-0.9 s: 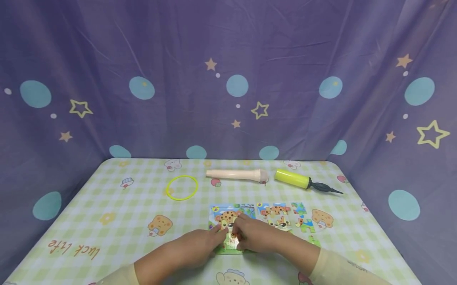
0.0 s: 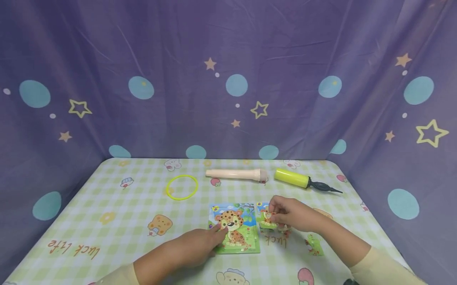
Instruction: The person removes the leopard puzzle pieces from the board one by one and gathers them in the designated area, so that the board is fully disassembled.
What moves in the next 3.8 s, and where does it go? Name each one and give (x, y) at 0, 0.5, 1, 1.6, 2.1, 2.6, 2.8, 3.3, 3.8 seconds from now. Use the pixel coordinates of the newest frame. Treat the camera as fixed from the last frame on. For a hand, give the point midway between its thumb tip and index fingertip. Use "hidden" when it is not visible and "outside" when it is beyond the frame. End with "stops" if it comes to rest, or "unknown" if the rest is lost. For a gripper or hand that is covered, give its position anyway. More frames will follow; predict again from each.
leopard body puzzle piece: (269, 220) (288, 244) (288, 247) (292, 246) stops
green grass corner puzzle piece: (218, 249) (218, 249) (218, 249) (218, 249) (218, 249) (215, 243) (215, 242) (223, 231) (260, 234)
left hand: (217, 244) (217, 244) (217, 248) (214, 242) (213, 230) (211, 236) stops
right hand: (265, 218) (282, 238) (285, 243) (263, 224) (222, 230) (216, 243) (216, 243) (222, 228) (257, 225)

